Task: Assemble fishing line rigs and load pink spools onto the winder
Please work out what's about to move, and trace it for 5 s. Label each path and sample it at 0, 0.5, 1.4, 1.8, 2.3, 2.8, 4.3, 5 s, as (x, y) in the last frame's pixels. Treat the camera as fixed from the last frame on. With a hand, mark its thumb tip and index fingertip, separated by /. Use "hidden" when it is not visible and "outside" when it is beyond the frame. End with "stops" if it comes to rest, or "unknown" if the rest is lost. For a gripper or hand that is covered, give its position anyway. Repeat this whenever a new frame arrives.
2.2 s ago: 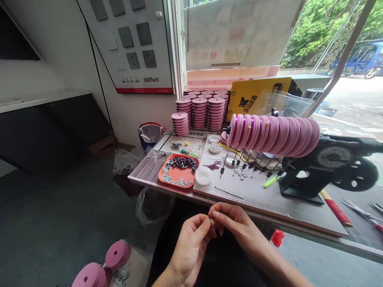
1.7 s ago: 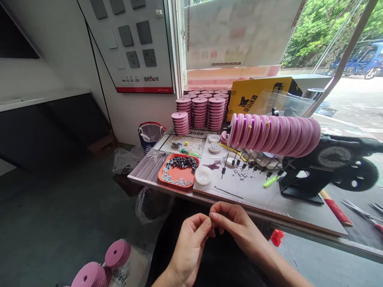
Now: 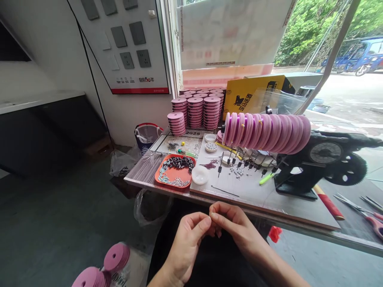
thin fishing line rig: (211, 218) (212, 220) (211, 221) (211, 222) (227, 222) (265, 222) (256, 214) (240, 196)
left hand: (212, 218)/(217, 230) (215, 221)/(218, 230) (214, 222)/(218, 227) (213, 225)/(216, 227) (230, 226)/(230, 230) (268, 224)/(268, 228) (257, 216)/(258, 222) (240, 202)/(247, 208)
right hand: (211, 214)/(213, 222) (212, 214)/(212, 221) (211, 214)/(213, 222) (214, 218)/(214, 225) (261, 218)/(262, 229) (266, 240)/(256, 247) (267, 221)/(260, 216) (242, 190)/(241, 193)

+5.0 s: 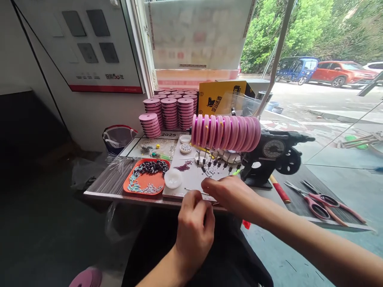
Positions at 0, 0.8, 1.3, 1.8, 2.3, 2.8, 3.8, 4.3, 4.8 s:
thin fishing line rig: (209, 200) (242, 219) (228, 207) (223, 202) (242, 218) (246, 219) (226, 211) (211, 198) (223, 212)
left hand: (209, 207)/(216, 212) (242, 219)/(236, 220) (228, 215)/(231, 219) (221, 212)/(230, 214) (242, 218)/(237, 219) (245, 218)/(240, 220) (227, 211)/(224, 214) (213, 206)/(218, 208) (224, 213)/(218, 216)
right hand: (212, 193)/(211, 197) (253, 238)/(240, 233) (234, 214)/(232, 224) (219, 192)/(218, 196) (254, 239)/(238, 234) (256, 232)/(242, 232) (237, 211)/(231, 219) (207, 196)/(210, 204) (232, 226)/(225, 228)

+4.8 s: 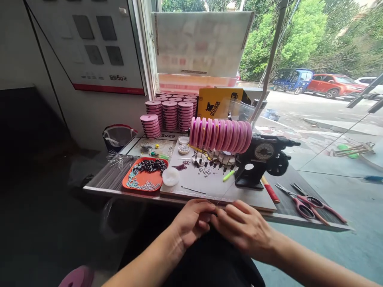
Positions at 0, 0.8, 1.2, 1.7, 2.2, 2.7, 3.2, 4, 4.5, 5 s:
thin fishing line rig: (215, 208) (212, 206) (216, 209) (220, 213) (220, 215) (210, 203) (219, 213) (209, 199) (209, 209) (213, 207)
left hand: (216, 209)/(211, 212) (212, 208)/(211, 210) (214, 210)/(208, 211) (219, 213)/(217, 212) (219, 214)/(221, 220) (208, 209)/(214, 211) (216, 214)/(214, 213) (211, 210)/(215, 213) (211, 211)/(212, 212) (211, 210)/(212, 213)
right hand: (223, 219)/(216, 222) (213, 205)/(210, 209) (217, 227)/(210, 227) (218, 220)/(220, 228) (218, 243)/(219, 255) (202, 194)/(205, 197) (229, 221)/(221, 225) (207, 199)/(205, 200) (210, 219)/(209, 229) (214, 197)/(212, 202)

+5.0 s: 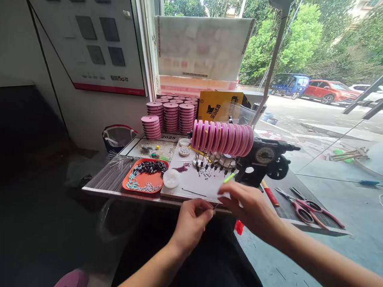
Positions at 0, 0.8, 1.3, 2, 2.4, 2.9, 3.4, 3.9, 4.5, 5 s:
thin fishing line rig: (215, 209) (202, 198) (203, 205) (228, 218) (231, 220) (232, 224) (235, 221) stops
left hand: (212, 211)/(214, 214) (203, 207)/(209, 210) (216, 218)/(224, 220) (227, 220)/(224, 217) (229, 223)/(228, 219) (230, 224)/(229, 223) (233, 221)/(232, 229) (234, 222)/(234, 229) (236, 222)/(234, 226) (235, 222)/(234, 225)
right hand: (217, 199)/(215, 204) (200, 189)/(202, 191) (200, 194)/(201, 196) (234, 227)/(226, 231) (228, 214)/(229, 221) (234, 231)/(237, 237) (252, 238)/(247, 247) (251, 220)/(252, 223) (259, 214)/(250, 210) (250, 212)/(241, 211)

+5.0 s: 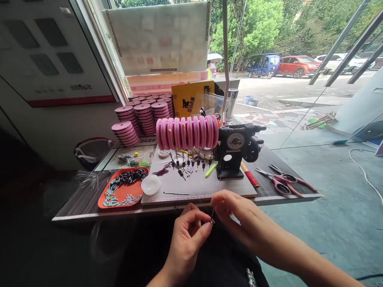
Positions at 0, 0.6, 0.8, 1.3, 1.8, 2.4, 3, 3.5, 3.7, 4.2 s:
thin fishing line rig: (212, 220) (212, 220) (211, 221) (210, 221) (209, 224) (209, 220) (212, 212) (204, 207) (184, 220) (170, 209)
left hand: (211, 223)/(212, 225) (210, 221)/(212, 226) (208, 232)/(211, 227) (205, 239)/(211, 226) (211, 230)/(210, 227) (213, 222)/(210, 226) (212, 212)/(214, 219) (205, 211)/(203, 219) (186, 222)/(182, 233) (169, 212)/(169, 216)
right hand: (221, 210)/(212, 212) (215, 215)/(215, 221) (216, 212)/(217, 219) (215, 215)/(216, 222) (211, 220)/(212, 227) (211, 228)/(212, 237) (225, 189)/(225, 202) (218, 196)/(218, 204) (197, 203)/(191, 205) (203, 224)/(204, 235)

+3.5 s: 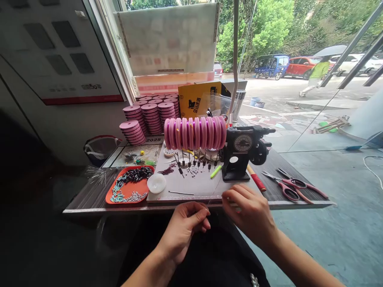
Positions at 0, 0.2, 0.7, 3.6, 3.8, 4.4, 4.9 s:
thin fishing line rig: (209, 207) (189, 218) (176, 207) (155, 256) (155, 257) (159, 258) (171, 238)
pink-handled pliers: (296, 183) (296, 183) (296, 183) hidden (193, 258) (182, 252) (231, 218)
left hand: (212, 211)/(209, 218) (193, 221)/(188, 231) (175, 210)/(175, 213) outside outside outside (171, 276)/(169, 281)
right hand: (224, 196)/(224, 205) (202, 203)/(196, 204) (208, 224)/(209, 235) unknown

